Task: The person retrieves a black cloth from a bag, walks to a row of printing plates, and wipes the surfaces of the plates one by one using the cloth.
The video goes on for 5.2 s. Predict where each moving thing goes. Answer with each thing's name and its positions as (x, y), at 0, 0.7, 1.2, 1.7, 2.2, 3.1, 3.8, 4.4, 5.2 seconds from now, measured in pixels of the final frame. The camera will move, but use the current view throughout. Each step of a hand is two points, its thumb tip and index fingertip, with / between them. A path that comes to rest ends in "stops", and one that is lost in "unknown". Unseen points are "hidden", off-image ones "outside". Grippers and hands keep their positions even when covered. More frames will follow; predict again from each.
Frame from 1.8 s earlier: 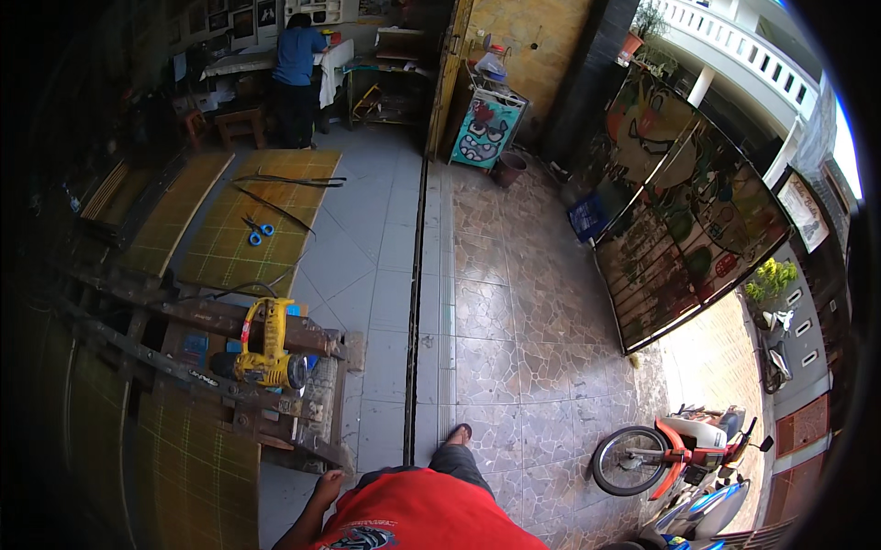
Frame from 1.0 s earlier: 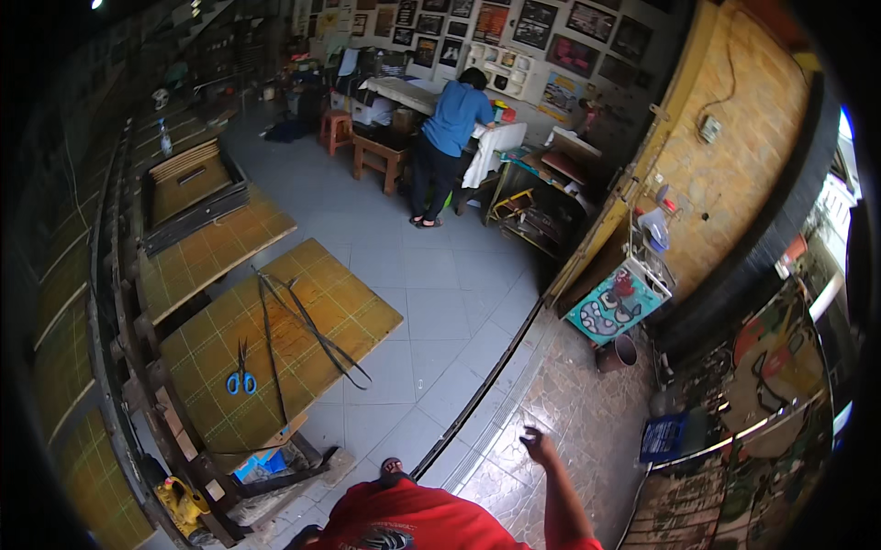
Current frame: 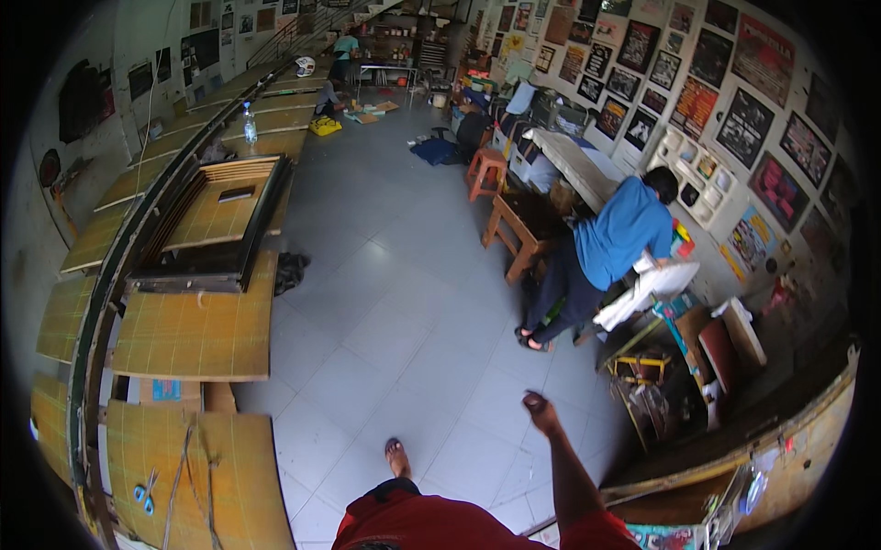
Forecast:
left hand: (340, 528)/(335, 532) (367, 370)/(364, 377) (366, 308)/(363, 319) (355, 166)/(352, 171) (368, 188)/(365, 195) (376, 130)/(373, 134) (362, 97)/(362, 99) (380, 106)/(379, 108) (401, 82)/(400, 84)
right hand: (521, 403)/(525, 393) (522, 381)/(530, 389) (442, 200)/(443, 200) (471, 242)/(479, 252) (431, 128)/(433, 129) (435, 132)/(439, 135) (419, 129)/(422, 134) (422, 89)/(423, 90) (433, 101)/(437, 105)

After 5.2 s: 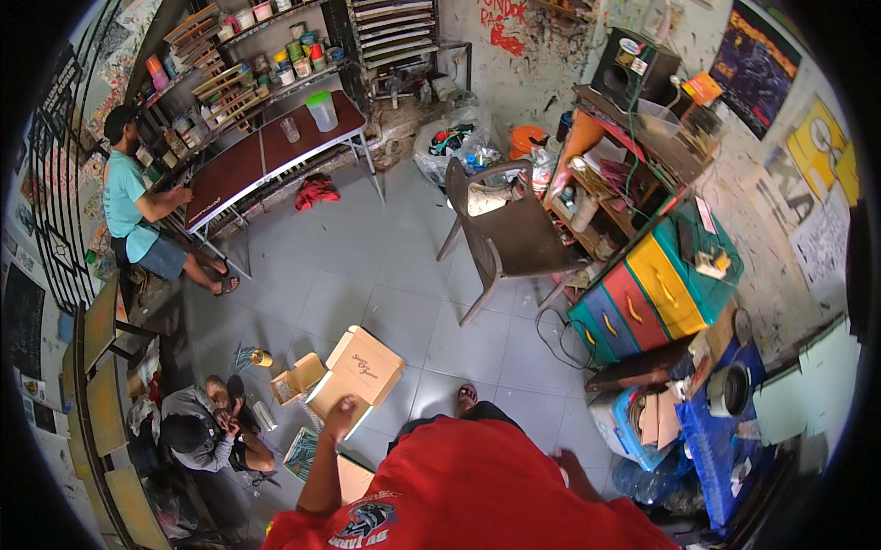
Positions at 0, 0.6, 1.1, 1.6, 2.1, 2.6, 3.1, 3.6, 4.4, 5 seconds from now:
large clear plastic bag of fabric scraps: (456, 146) (456, 146) (456, 146) (456, 146) (456, 146) (456, 146) (456, 146) (456, 146) (461, 131) (465, 130)
bunch of black and white fabric scraps: hidden hidden hidden hidden (450, 155) (446, 186) (441, 180) (442, 140) hidden hidden
left hand: (354, 404)/(355, 399) (331, 319)/(329, 324) (373, 175)/(371, 177) (412, 149)/(410, 153) (443, 156)/(441, 160) (442, 180)/(439, 185) (435, 176)/(431, 184) (433, 139)/(434, 142) (504, 148)/(507, 149) (485, 156)/(490, 154)
right hand: (543, 457)/(554, 456) (458, 236)/(468, 216) (454, 176)/(463, 168) (447, 153)/(453, 156) (439, 176)/(451, 181) (441, 173)/(457, 177) (443, 175)/(457, 179) (437, 176)/(451, 181) stops

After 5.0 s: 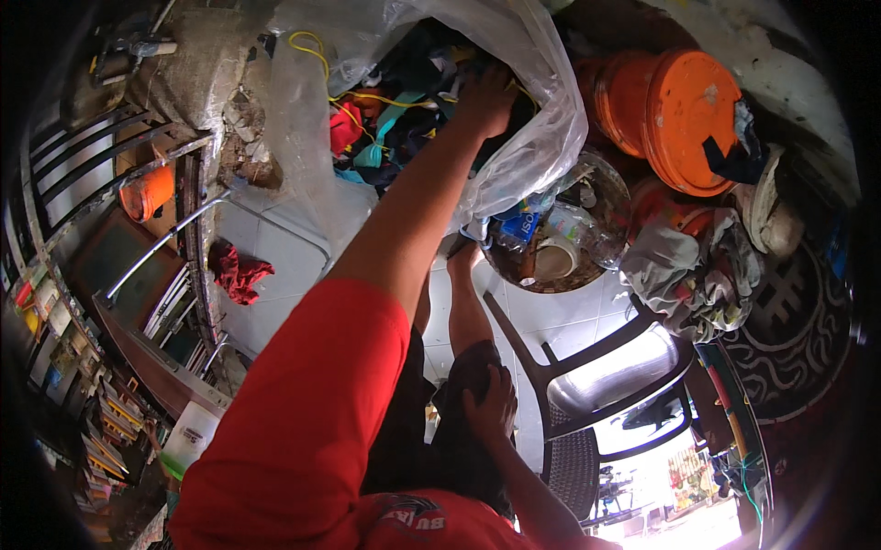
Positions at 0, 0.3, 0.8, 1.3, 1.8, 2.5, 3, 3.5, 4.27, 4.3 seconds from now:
black cloth: hidden hidden (463, 144) (392, 223) (397, 303) (499, 527) outside outside outside outside
left hand: (506, 98)/(514, 80) (498, 119)/(497, 110) (464, 158)/(455, 137) (372, 232)/(370, 191) (267, 251)/(253, 236) (421, 462)/(482, 426) outside outside outside outside
right hand: (468, 394)/(495, 366) (471, 395)/(499, 365) (470, 392)/(497, 363) (457, 320)/(470, 293) (390, 339)/(429, 289) (467, 542)/(502, 516) outside outside outside/(579, 546) outside/(577, 547)

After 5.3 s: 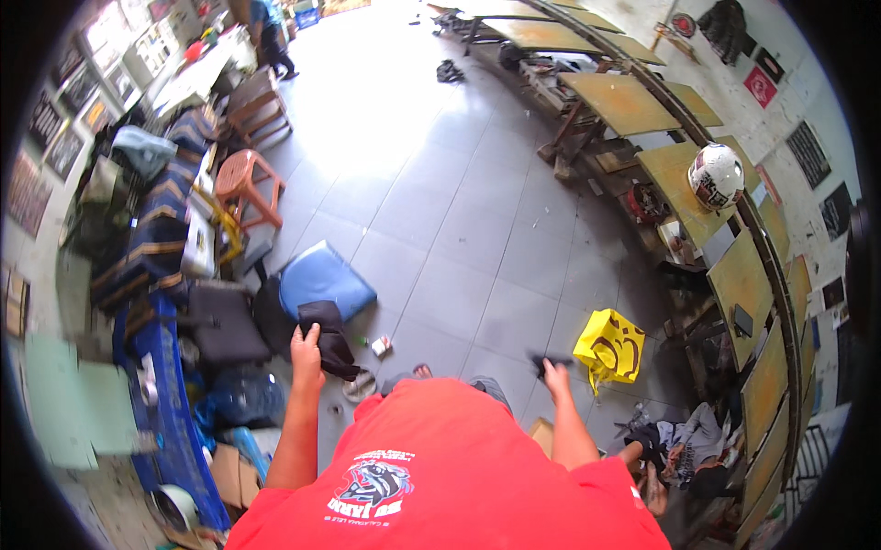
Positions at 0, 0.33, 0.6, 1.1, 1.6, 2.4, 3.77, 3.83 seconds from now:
black cloth: (328, 338) (393, 204) (347, 294) (363, 217) (417, 44) (375, 10) outside outside
black cloth: (548, 363) (546, 296) (543, 247) (465, 73) (449, 37) (407, 6) outside outside
left hand: (315, 325)/(317, 316) (381, 201)/(382, 198) (349, 273)/(341, 272) (357, 205)/(348, 210) (412, 43)/(413, 43) (373, 9)/(375, 10) outside outside
right hand: (544, 360)/(548, 370) (568, 406)/(564, 419) (545, 240)/(551, 251) (477, 68)/(473, 72) (446, 32)/(450, 43) (409, 4)/(410, 8) outside outside

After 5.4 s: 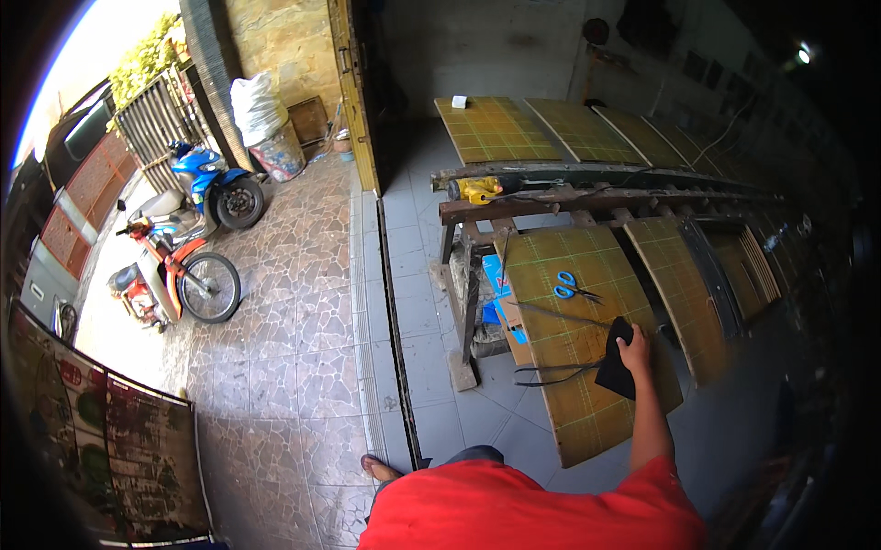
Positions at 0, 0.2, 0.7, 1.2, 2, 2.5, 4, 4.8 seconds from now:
black cloth: hidden hidden hidden hidden (372, 110) (468, 104) (480, 121) (480, 121)
black cloth: (618, 360) (621, 358) (642, 266) (343, 193) (412, 107) (428, 96) (537, 98) (580, 130)
left hand: (322, 507)/(318, 502) (288, 399)/(285, 391) (311, 273)/(311, 267) (272, 270)/(269, 270) (370, 91)/(374, 94) (462, 74)/(471, 80) (488, 84)/(502, 87) (492, 106)/(489, 109)
right hand: (619, 340)/(633, 325) (638, 350)/(640, 347) (662, 247)/(662, 246) (365, 172)/(356, 179) (419, 106)/(418, 109) (420, 91)/(434, 97) (535, 92)/(540, 102) (577, 130)/(585, 131)

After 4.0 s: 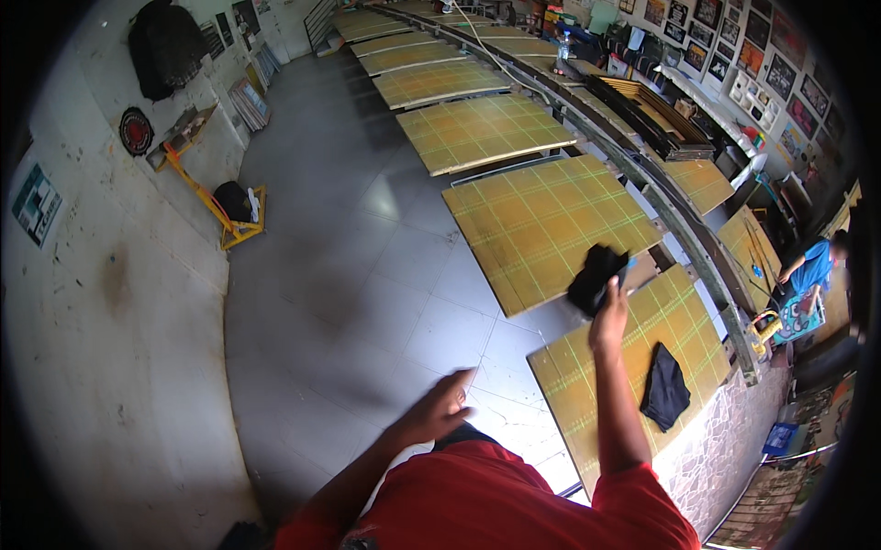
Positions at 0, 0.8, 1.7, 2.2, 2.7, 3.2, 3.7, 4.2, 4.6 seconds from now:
black cloth: (596, 279) (536, 215) (516, 198) (496, 201) (533, 199) (575, 185) (597, 224) (576, 237) (566, 232)
left hand: (473, 411)/(473, 370) (329, 390)/(327, 395) (485, 244)/(500, 220) (479, 247)/(496, 230) (474, 243)/(498, 223) (483, 228)/(500, 215) (506, 185)/(502, 191) (505, 192)/(502, 193) (501, 184)/(498, 185)
right hand: (611, 278)/(602, 273) (534, 220)/(538, 207) (511, 207)/(513, 200) (501, 209)/(503, 202) (537, 205)/(539, 200) (576, 188)/(580, 187) (596, 221)/(595, 226) (576, 236)/(578, 240) (564, 232)/(568, 236)

